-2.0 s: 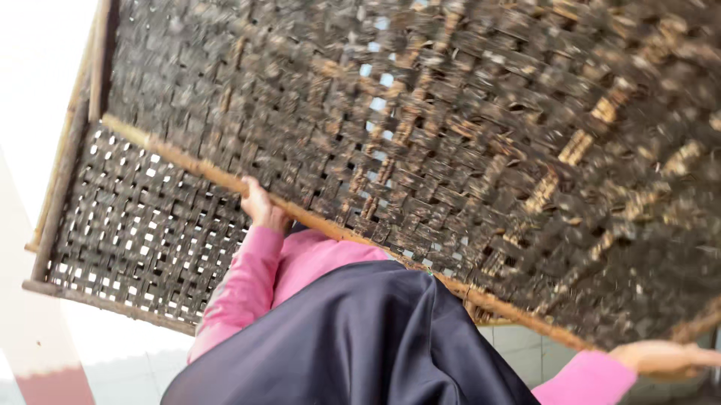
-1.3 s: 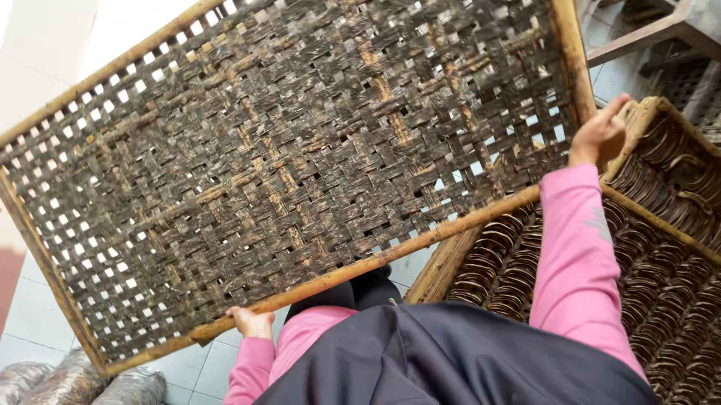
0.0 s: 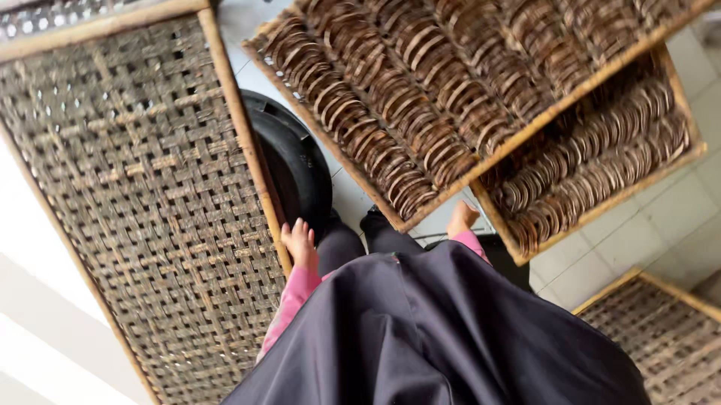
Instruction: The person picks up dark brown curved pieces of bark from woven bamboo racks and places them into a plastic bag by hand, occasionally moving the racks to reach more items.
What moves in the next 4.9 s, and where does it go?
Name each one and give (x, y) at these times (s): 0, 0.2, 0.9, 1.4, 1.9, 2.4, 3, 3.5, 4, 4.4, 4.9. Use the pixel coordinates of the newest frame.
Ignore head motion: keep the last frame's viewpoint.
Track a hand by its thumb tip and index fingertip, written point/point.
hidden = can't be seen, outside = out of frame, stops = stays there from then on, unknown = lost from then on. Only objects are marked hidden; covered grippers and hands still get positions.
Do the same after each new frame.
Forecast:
open plastic bag of bark pieces: hidden hidden (526, 358) (504, 361) (506, 344) (500, 348) stops
bunch of curved brown bark pieces: (389, 174) (389, 174) (389, 174) (389, 174) (389, 174) (389, 174) (404, 200) (405, 207) (406, 221) (399, 224) (397, 233)
bunch of curved brown bark pieces: (434, 141) (434, 141) (434, 141) (434, 141) (434, 141) (434, 141) (434, 141) (434, 141) (434, 141) (434, 141) (432, 187)
left hand: (298, 217)/(289, 215) (326, 164)/(316, 147) (398, 158)/(400, 144) (518, 310)/(533, 308) (432, 220)/(442, 205) (370, 166)/(370, 145) (399, 188)/(405, 164) (393, 188)/(402, 161) (408, 172)/(411, 142) (425, 160)/(423, 131) (424, 165)/(428, 148)
right hand: (459, 200)/(464, 203) (450, 206)/(459, 202) (508, 356)/(521, 359) (483, 333)/(497, 332) (499, 323)/(512, 324) (453, 247)/(448, 231) (406, 213)/(398, 195) (415, 215)/(406, 204) (414, 219)/(409, 208) (419, 226)/(415, 214) (426, 243)/(426, 235)

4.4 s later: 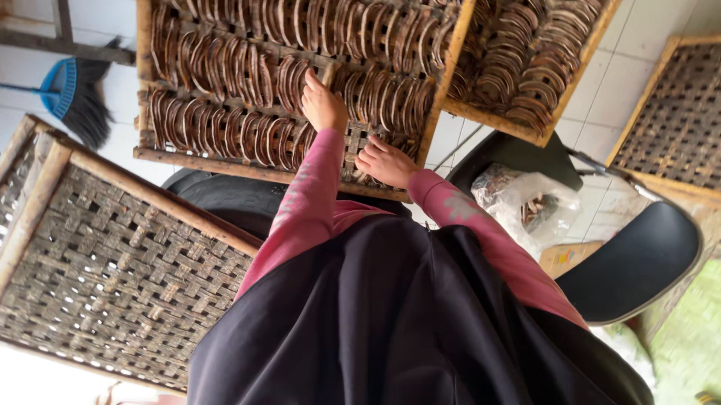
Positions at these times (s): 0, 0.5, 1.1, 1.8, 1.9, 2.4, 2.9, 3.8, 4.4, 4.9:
bunch of curved brown bark pieces: (385, 158) (393, 165) (394, 167) (396, 170) (394, 163) (379, 154) (474, 215) (472, 210) hidden hidden
bunch of curved brown bark pieces: (381, 99) (385, 104) (394, 102) (394, 99) (393, 94) (391, 93) (383, 92) (384, 92) (425, 141) (522, 212)
left hand: (335, 98)/(308, 76) (342, 102)/(330, 84) (368, 107)/(362, 93) (386, 112)/(377, 94) (385, 105)/(376, 88) (393, 103)/(382, 85) (404, 111)/(374, 88) (397, 112)/(382, 90) (449, 157)/(425, 131) (535, 197)/(549, 164)
right hand: (371, 165)/(359, 156) (388, 174)/(383, 166) (403, 174)/(393, 170) (431, 181)/(432, 173) (443, 181)/(447, 172) (399, 162)/(413, 154) (497, 206)/(500, 204) (482, 196)/(489, 189) (506, 187)/(502, 175) (529, 220)/(534, 207)

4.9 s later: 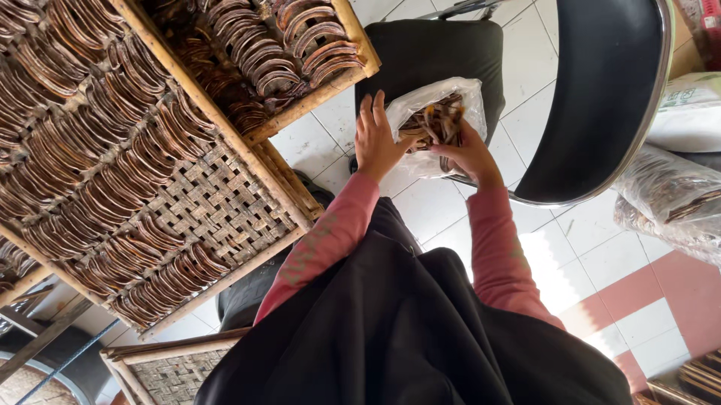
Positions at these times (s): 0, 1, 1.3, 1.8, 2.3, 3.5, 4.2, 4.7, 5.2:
bunch of curved brown bark pieces: (447, 126) (433, 111) hidden hidden hidden hidden hidden hidden hidden
bunch of curved brown bark pieces: (169, 285) (169, 285) (169, 285) (186, 320) (206, 322) (200, 313) (191, 321) (186, 324) (192, 304)
bunch of curved brown bark pieces: (126, 253) (126, 253) (126, 253) (126, 253) (155, 301) (179, 277) (188, 279) (188, 276) (189, 266)
left hand: (407, 133)/(380, 99) (279, 230)/(266, 220) (218, 284)/(193, 293) (179, 346)/(156, 365) (184, 350)/(157, 359) (185, 335)/(169, 333) (187, 338)/(168, 340) (191, 338)/(167, 343) (196, 320)/(177, 322)
right hand: (433, 152)/(438, 124) (400, 122)/(397, 112) (394, 132)/(396, 126) (216, 293)/(209, 295) (145, 326)/(138, 331) (141, 312)/(142, 312) (152, 305)/(150, 311) (154, 300)/(153, 303) (180, 297)/(167, 289)

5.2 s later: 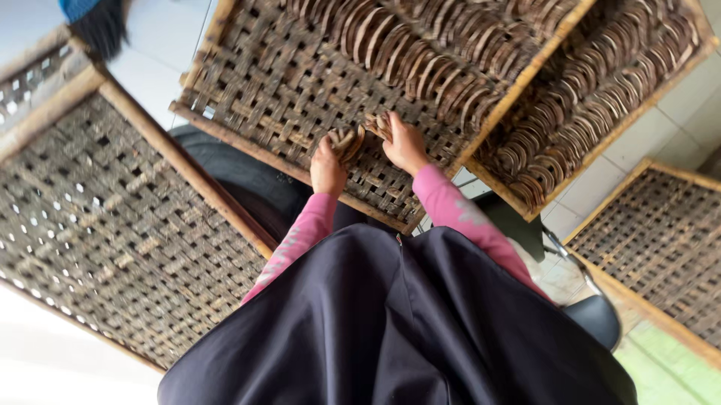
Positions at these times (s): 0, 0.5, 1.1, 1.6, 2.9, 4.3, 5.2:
open plastic bag of bark pieces: (554, 281) (554, 281) (554, 281) (554, 281) (525, 305) hidden hidden
bunch of curved brown bark pieces: (342, 144) (453, 213) (392, 194) (478, 267) (503, 299) hidden hidden
bunch of curved brown bark pieces: (381, 125) (466, 236) (510, 321) (475, 281) hidden hidden hidden
bunch of curved brown bark pieces: (355, 28) (355, 28) (355, 28) (355, 28) hidden (366, 54) (368, 74)
bunch of curved brown bark pieces: (451, 90) (451, 90) (451, 90) (451, 90) hidden (487, 138) (478, 142)
left hand: (339, 160)/(330, 138) (438, 217)/(442, 209) (382, 197)/(377, 182) (467, 267)/(464, 249) (474, 312)/(493, 302) (348, 41)/(342, 1) (342, 36)/outside
right hand: (389, 144)/(388, 124) (480, 257)/(483, 250) (533, 336)/(540, 334) (507, 294)/(512, 284) (528, 339)/(529, 340) (469, 130)/(454, 114) (467, 137)/(452, 124)

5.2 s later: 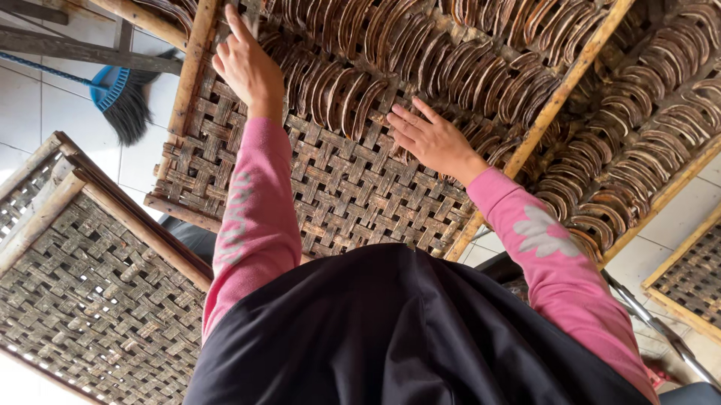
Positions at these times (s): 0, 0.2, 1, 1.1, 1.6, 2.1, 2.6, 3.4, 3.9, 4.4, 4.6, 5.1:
open plastic bag of bark pieces: hidden hidden (522, 301) (522, 301) (522, 301) (522, 301) (522, 301) (522, 301) (522, 301) (529, 291) (529, 289) (520, 295)
bunch of curved brown bark pieces: (315, 88) (322, 89) (335, 90) (338, 89) (350, 94) (361, 99) (356, 97) (604, 335) (626, 333) (574, 310) hidden hidden
bunch of curved brown bark pieces: (451, 137) (442, 141) (446, 154) (450, 156) (459, 164) (468, 165) (483, 176) (591, 369) (520, 293) hidden hidden hidden
left hand: (250, 58)/(224, 7) (254, 67)/(226, 17) (303, 83)/(287, 46) (310, 88)/(295, 51) (327, 93)/(318, 57) (328, 96)/(327, 63) (329, 86)/(332, 56) (568, 327)/(584, 292) (586, 330)/(606, 299) (550, 317)/(569, 316) (553, 313)/(571, 311) (540, 320)/(556, 314)
right hand: (413, 139)/(389, 128) (416, 132)/(392, 126) (437, 149)/(411, 139) (441, 151)/(415, 140) (458, 163)/(438, 154) (468, 169)/(459, 164) (486, 179)/(481, 176) (585, 350)/(592, 347) (512, 305)/(526, 288) (566, 342)/(585, 337) (569, 338)/(590, 346) (577, 352)/(575, 349)

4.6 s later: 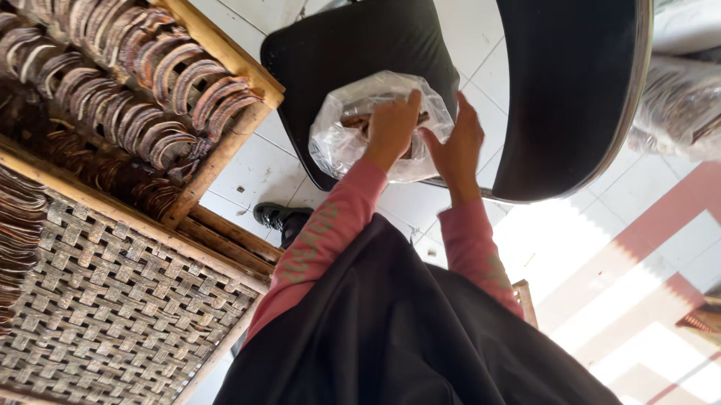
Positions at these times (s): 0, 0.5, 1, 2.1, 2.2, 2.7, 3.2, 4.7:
open plastic bag of bark pieces: (381, 127) (387, 140) (389, 131) (399, 136) (396, 138) (386, 130) (392, 150) hidden
left hand: (409, 118)/(413, 96) (422, 131)/(421, 106) (430, 136)/(411, 116) (360, 102)/(363, 87) (361, 102)/(366, 90) (376, 141)/(379, 116) (362, 182)/(335, 154) (35, 325)/outside
right hand: (432, 128)/(456, 100) (455, 125)/(454, 122) (447, 127)/(446, 124) (367, 119)/(378, 106) (356, 116)/(365, 107) (341, 119)/(348, 112) (383, 124)/(387, 118) (46, 259)/(34, 274)

